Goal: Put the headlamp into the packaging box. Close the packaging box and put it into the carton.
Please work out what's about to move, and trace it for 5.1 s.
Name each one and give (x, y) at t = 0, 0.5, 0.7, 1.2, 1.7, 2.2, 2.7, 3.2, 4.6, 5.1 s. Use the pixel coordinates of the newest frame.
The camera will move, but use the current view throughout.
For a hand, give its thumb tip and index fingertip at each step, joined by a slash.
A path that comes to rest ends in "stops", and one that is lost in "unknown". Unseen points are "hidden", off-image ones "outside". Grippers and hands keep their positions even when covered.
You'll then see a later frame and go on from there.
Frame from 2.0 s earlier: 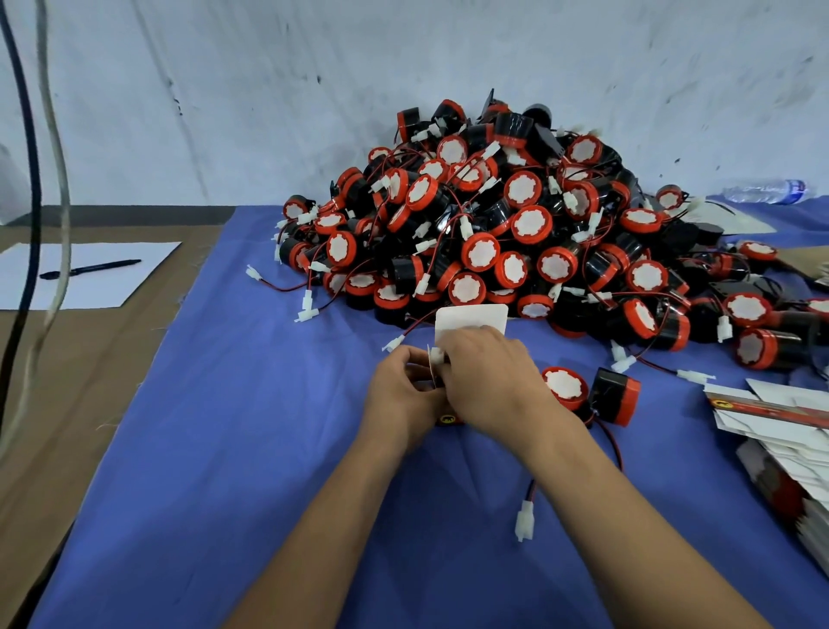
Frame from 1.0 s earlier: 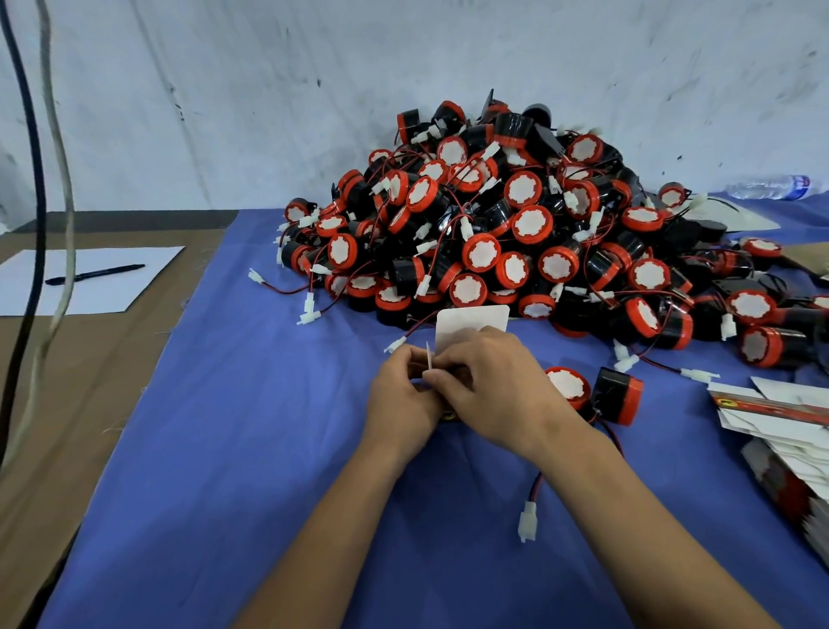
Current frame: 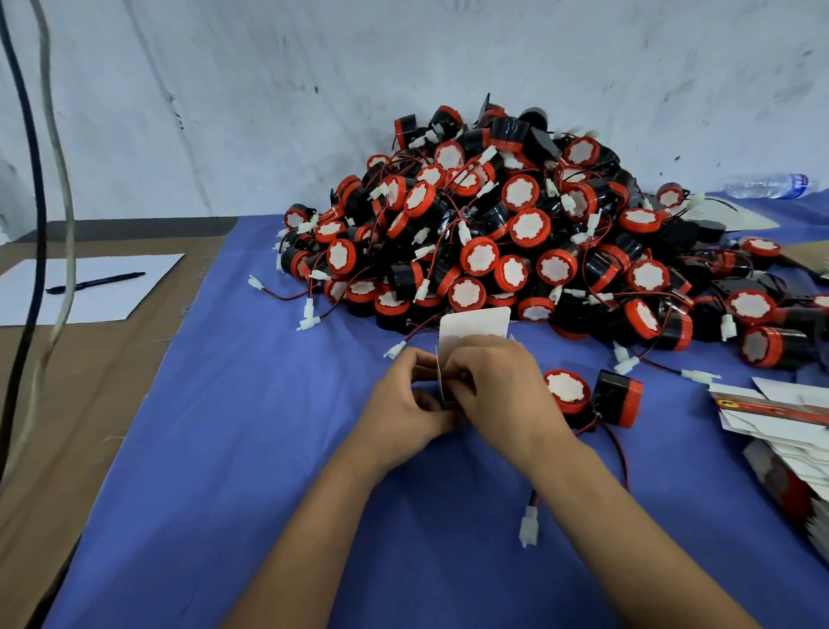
red and white packaging box: (469, 380) (465, 377) (468, 384) (442, 391) (447, 396) (446, 394) (433, 391) (446, 384) hidden hidden
left hand: (466, 411)/(448, 373) (464, 410)/(445, 371) (450, 402)/(431, 353) (436, 372)/(435, 353) (403, 388)/(436, 382) (445, 412)/(436, 394) (441, 421)/(435, 348) (449, 403)/(433, 369) outside outside
right hand: (454, 372)/(447, 388) (482, 362)/(466, 362) (545, 337)/(532, 318) (464, 372)/(464, 355) (460, 415)/(454, 373) (456, 408)/(451, 375) (450, 386)/(434, 359) (460, 390)/(454, 378) unknown

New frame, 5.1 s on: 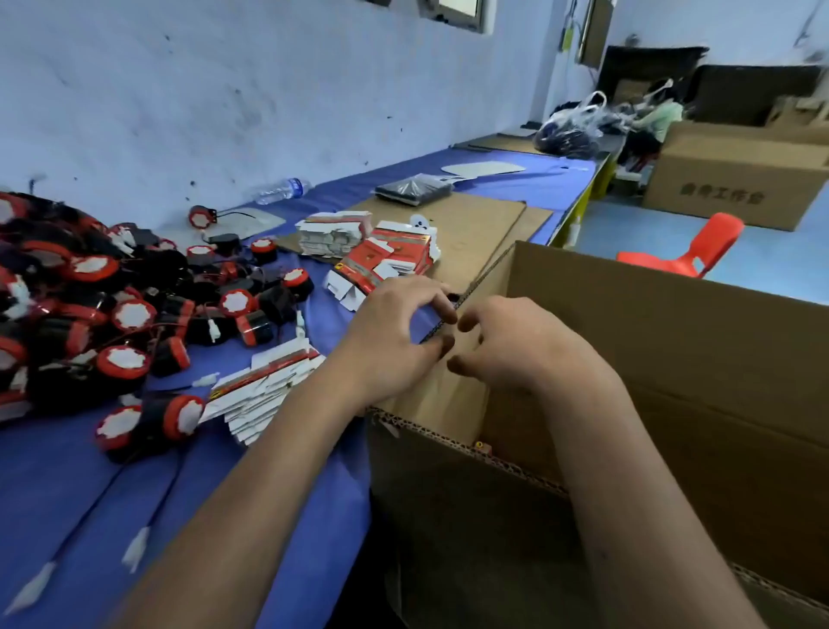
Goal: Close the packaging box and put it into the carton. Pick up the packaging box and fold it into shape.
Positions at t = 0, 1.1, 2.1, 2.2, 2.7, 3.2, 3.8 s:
red and white packaging box: (263, 372) (18, 328) outside outside outside outside outside
left hand: (448, 341)/(448, 325) outside outside outside outside outside outside
right hand: (451, 358)/(460, 343) (35, 310)/(35, 313) outside outside outside outside outside

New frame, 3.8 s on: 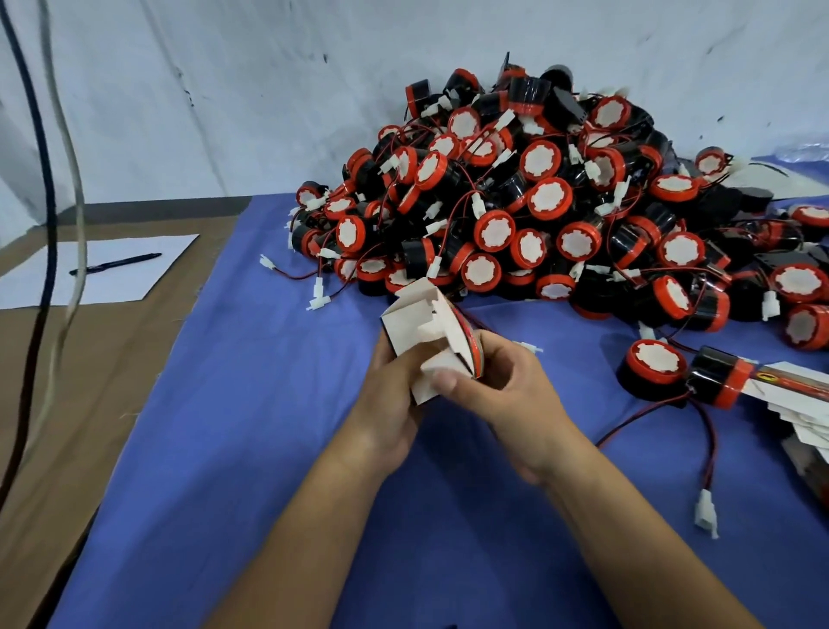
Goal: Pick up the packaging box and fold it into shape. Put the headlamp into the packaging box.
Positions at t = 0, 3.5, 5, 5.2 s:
red and white packaging box: (431, 340) (439, 344) (439, 388) (449, 376)
red and black headlamp: (668, 297) (668, 297) (429, 324) (455, 334)
left hand: (446, 343)/(445, 306) (418, 334)/(419, 347) (429, 354)/(426, 357) (423, 335)/(423, 358)
right hand: (435, 379)/(432, 352) (517, 328)/(502, 326) (427, 357)/(444, 316) (448, 361)/(471, 317)

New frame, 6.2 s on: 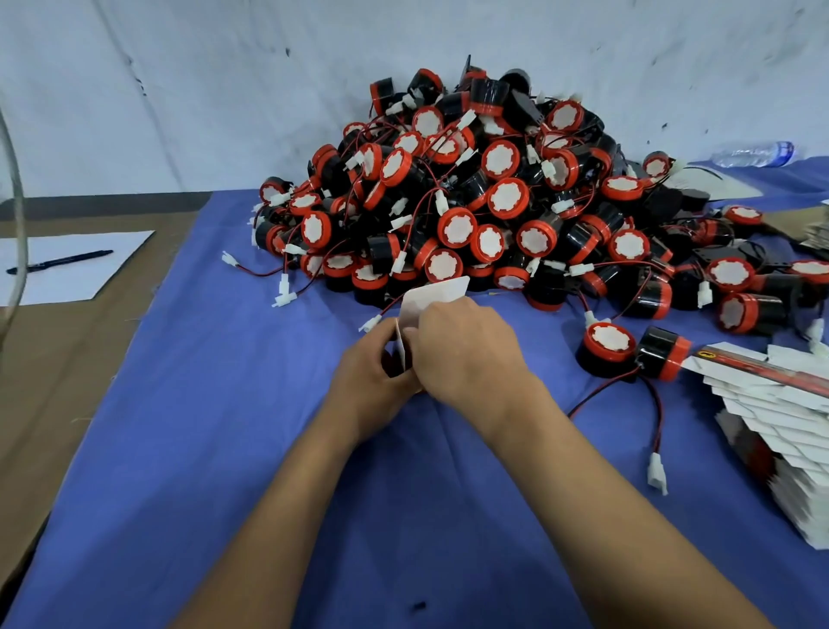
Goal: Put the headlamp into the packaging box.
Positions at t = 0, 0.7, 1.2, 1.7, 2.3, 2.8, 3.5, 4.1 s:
red and white packaging box: (425, 337) (440, 366) (436, 357) (421, 338) (429, 335) stops
left hand: (432, 365)/(424, 341) (423, 345)/(428, 332) (416, 343)/(417, 342) (424, 339)/(410, 336) (401, 345)/(404, 348) (418, 354)/(413, 343) (435, 388)/(419, 340) (437, 384)/(421, 339)
right hand: (424, 335)/(430, 344) (427, 346)/(424, 347) (459, 302)/(468, 317) (441, 325)/(427, 324) (380, 312)/(405, 369) (417, 322)/(404, 337) (423, 349)/(408, 361) (427, 370)/(411, 384)

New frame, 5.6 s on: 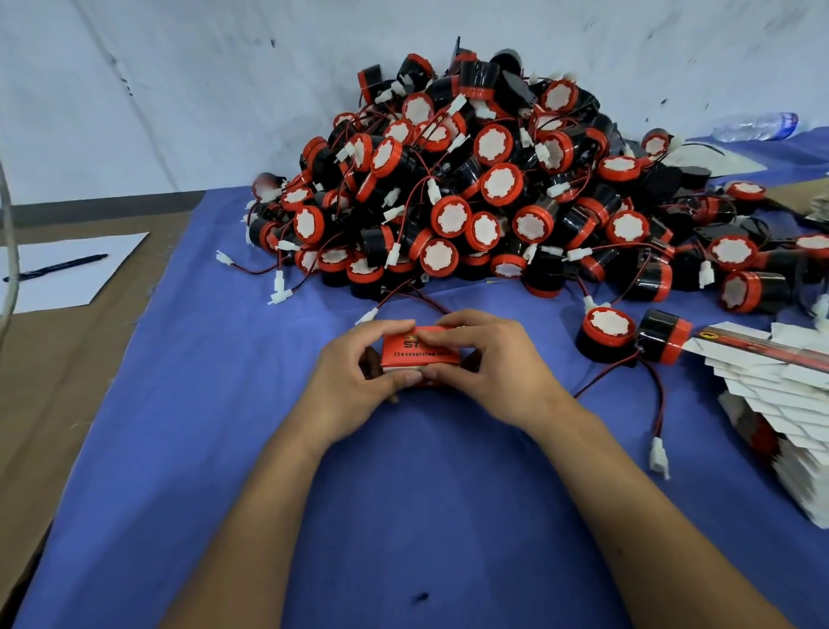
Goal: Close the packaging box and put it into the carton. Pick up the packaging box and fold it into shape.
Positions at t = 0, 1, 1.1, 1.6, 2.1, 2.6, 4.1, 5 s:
red and white packaging box: (420, 354) (405, 352) (405, 352) (409, 354) (423, 351) (662, 335) hidden hidden
red and white packaging box: (767, 350) (767, 350) (767, 350) (767, 350) (767, 350) (767, 350) (744, 353) (709, 347)
left hand: (419, 376)/(414, 322) (421, 379)/(406, 313) (421, 381)/(407, 314) (418, 364)/(407, 351) (424, 374)/(416, 319) (674, 377)/(625, 344) (713, 355)/(723, 317) (749, 294)/(751, 318)
right hand: (425, 364)/(422, 329) (422, 343)/(405, 321) (422, 342)/(404, 317) (429, 356)/(422, 347) (463, 372)/(421, 341) (646, 376)/(639, 309) (776, 361)/(765, 359) (764, 348)/outside

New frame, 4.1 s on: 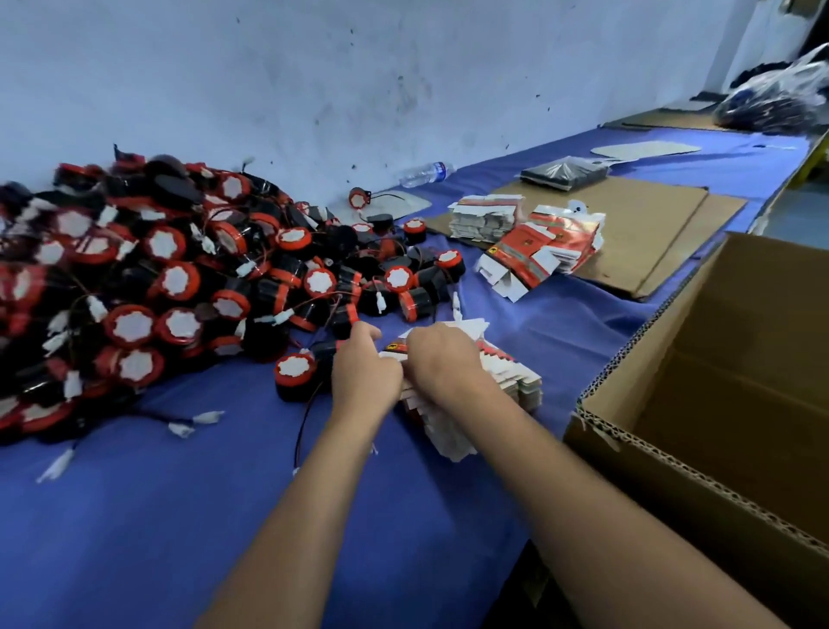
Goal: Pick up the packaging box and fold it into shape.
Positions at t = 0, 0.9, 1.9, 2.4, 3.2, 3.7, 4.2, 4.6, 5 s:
red and white packaging box: (434, 345) (410, 351) (123, 444) (153, 435) (135, 446) (143, 422) (110, 450) (124, 442) (156, 429)
left hand: (378, 367)/(380, 336) (377, 318)/(387, 333) (93, 466)/(48, 432) (112, 477)/(56, 406) (79, 454)/outside (77, 445)/(60, 416) (52, 451)/(29, 431) outside/(22, 410) (78, 459)/(112, 396)
right hand: (419, 355)/(419, 353) (406, 349)/(432, 348) (85, 455)/(58, 472) (122, 471)/(83, 465) (125, 481)/(83, 421) (113, 436)/(124, 412) (61, 506)/(82, 454) (58, 460)/(83, 444) (76, 436)/(66, 453)

